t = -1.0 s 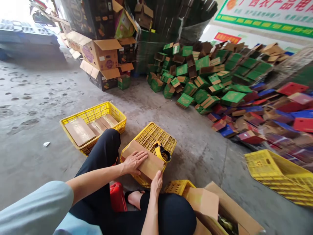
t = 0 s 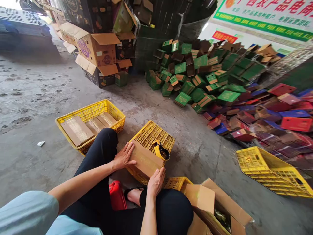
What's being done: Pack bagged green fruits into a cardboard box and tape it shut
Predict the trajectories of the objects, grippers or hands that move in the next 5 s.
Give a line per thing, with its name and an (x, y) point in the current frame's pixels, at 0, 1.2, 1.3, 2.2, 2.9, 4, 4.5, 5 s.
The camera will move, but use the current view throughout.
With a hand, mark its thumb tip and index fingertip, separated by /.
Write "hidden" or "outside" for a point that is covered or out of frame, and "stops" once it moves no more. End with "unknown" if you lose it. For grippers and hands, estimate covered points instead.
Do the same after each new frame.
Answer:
taped brown cardboard box: (144, 161) (145, 162) (144, 162) (151, 167) (149, 157) (145, 155) (145, 153) (142, 157)
left hand: (137, 163)/(135, 145) (133, 151)/(135, 145) (133, 152)/(135, 145) (137, 154)/(137, 152) (136, 154)/(141, 147) (148, 164)/(149, 152) (150, 164)/(157, 160) (132, 147)/(133, 141)
right hand: (159, 169)/(162, 167) (135, 160)/(139, 153) (143, 166)/(148, 160) (149, 174)/(160, 166) (135, 157)/(141, 149) (148, 166)/(154, 157) (149, 167)/(154, 156) (148, 164)/(155, 156)

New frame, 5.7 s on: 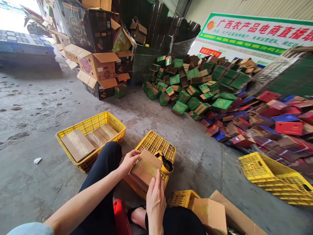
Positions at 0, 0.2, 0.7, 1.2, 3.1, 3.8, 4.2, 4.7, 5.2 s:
taped brown cardboard box: (145, 170) (146, 170) (145, 170) (146, 169) (139, 178) (148, 180) (146, 178) stops
left hand: (141, 158)/(141, 154) (142, 156)/(141, 154) (143, 152)/(142, 154) (142, 153)/(141, 153) (135, 163)/(138, 164) (141, 170)/(140, 164) (140, 183)/(140, 167) (149, 195)/(151, 180) (146, 188)/(147, 173)
right hand: (152, 179)/(158, 169) (152, 178)/(158, 169) (140, 174)/(152, 164) (134, 176)/(139, 164) (151, 185)/(158, 173) (136, 177)/(139, 166) (151, 188)/(156, 180) (156, 193)/(163, 186) (157, 192)/(165, 186)

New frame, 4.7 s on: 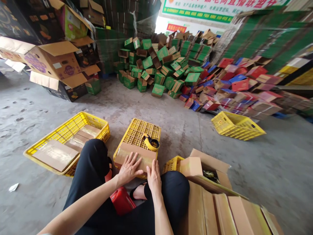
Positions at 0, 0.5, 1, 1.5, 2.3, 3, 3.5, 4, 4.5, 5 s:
left hand: (142, 171)/(141, 159) (138, 166)/(137, 154) (126, 158)/(124, 147) (119, 150)/(122, 145) (123, 155)/(124, 148) (124, 157)/(123, 148) (124, 156)/(123, 148) (124, 157)/(123, 148) (135, 167)/(133, 155) (142, 174)/(138, 159)
right hand: (147, 167)/(154, 160) (148, 166)/(155, 159) (143, 165)/(149, 159) (122, 160)/(125, 152) (146, 165)/(151, 158) (150, 164)/(155, 159) (151, 168)/(154, 166) (151, 168)/(153, 169) (150, 169)/(155, 164) (144, 169)/(145, 162)

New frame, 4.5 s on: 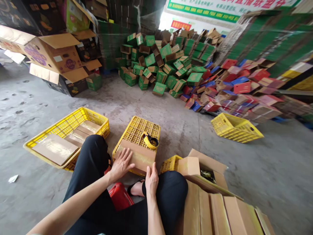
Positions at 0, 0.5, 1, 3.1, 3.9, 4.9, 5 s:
left hand: (134, 164)/(132, 152) (141, 171)/(137, 156) (140, 172)/(139, 159) (121, 160)/(119, 147) (125, 163)/(122, 146) (125, 158)/(120, 147) (127, 158)/(122, 148)
right hand: (148, 167)/(153, 162) (143, 166)/(144, 160) (143, 168)/(142, 162) (132, 157)/(134, 150) (151, 160)/(154, 159) unknown

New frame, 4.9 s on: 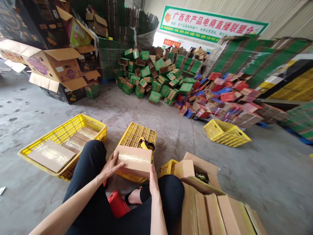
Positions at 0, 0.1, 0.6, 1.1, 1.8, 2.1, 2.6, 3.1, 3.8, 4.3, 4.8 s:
taped brown cardboard box: (133, 161) (135, 161) (136, 153) (131, 149) (128, 151) stops
left hand: (123, 162)/(118, 151) (125, 162)/(120, 153) (127, 158)/(131, 150) (125, 156)/(126, 147) (129, 156)/(127, 145) (132, 155)/(131, 146) (133, 156)/(136, 149) (119, 159)/(121, 148) (121, 158)/(122, 147) (119, 157)/(122, 148) (118, 159)/(121, 149)

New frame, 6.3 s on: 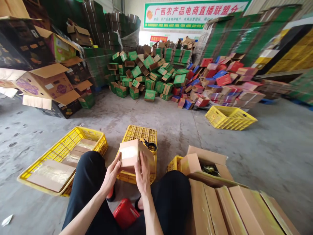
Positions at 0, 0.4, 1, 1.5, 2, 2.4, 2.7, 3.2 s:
taped brown cardboard box: (135, 157) (134, 162) (132, 163) (131, 162) (130, 162) (132, 161) stops
left hand: (121, 161)/(121, 153) (116, 156)/(119, 152) (123, 165)/(118, 157) (138, 166)/(135, 158) (140, 172)/(141, 161) (126, 164)/(124, 155) (123, 164)/(121, 155) (122, 164)/(121, 156)
right hand: (137, 162)/(140, 153) (121, 165)/(122, 157) (140, 170)/(146, 161) (141, 169)/(145, 161) (140, 169)/(145, 161) (139, 167)/(145, 160) (132, 163)/(141, 158) (127, 163)/(129, 157)

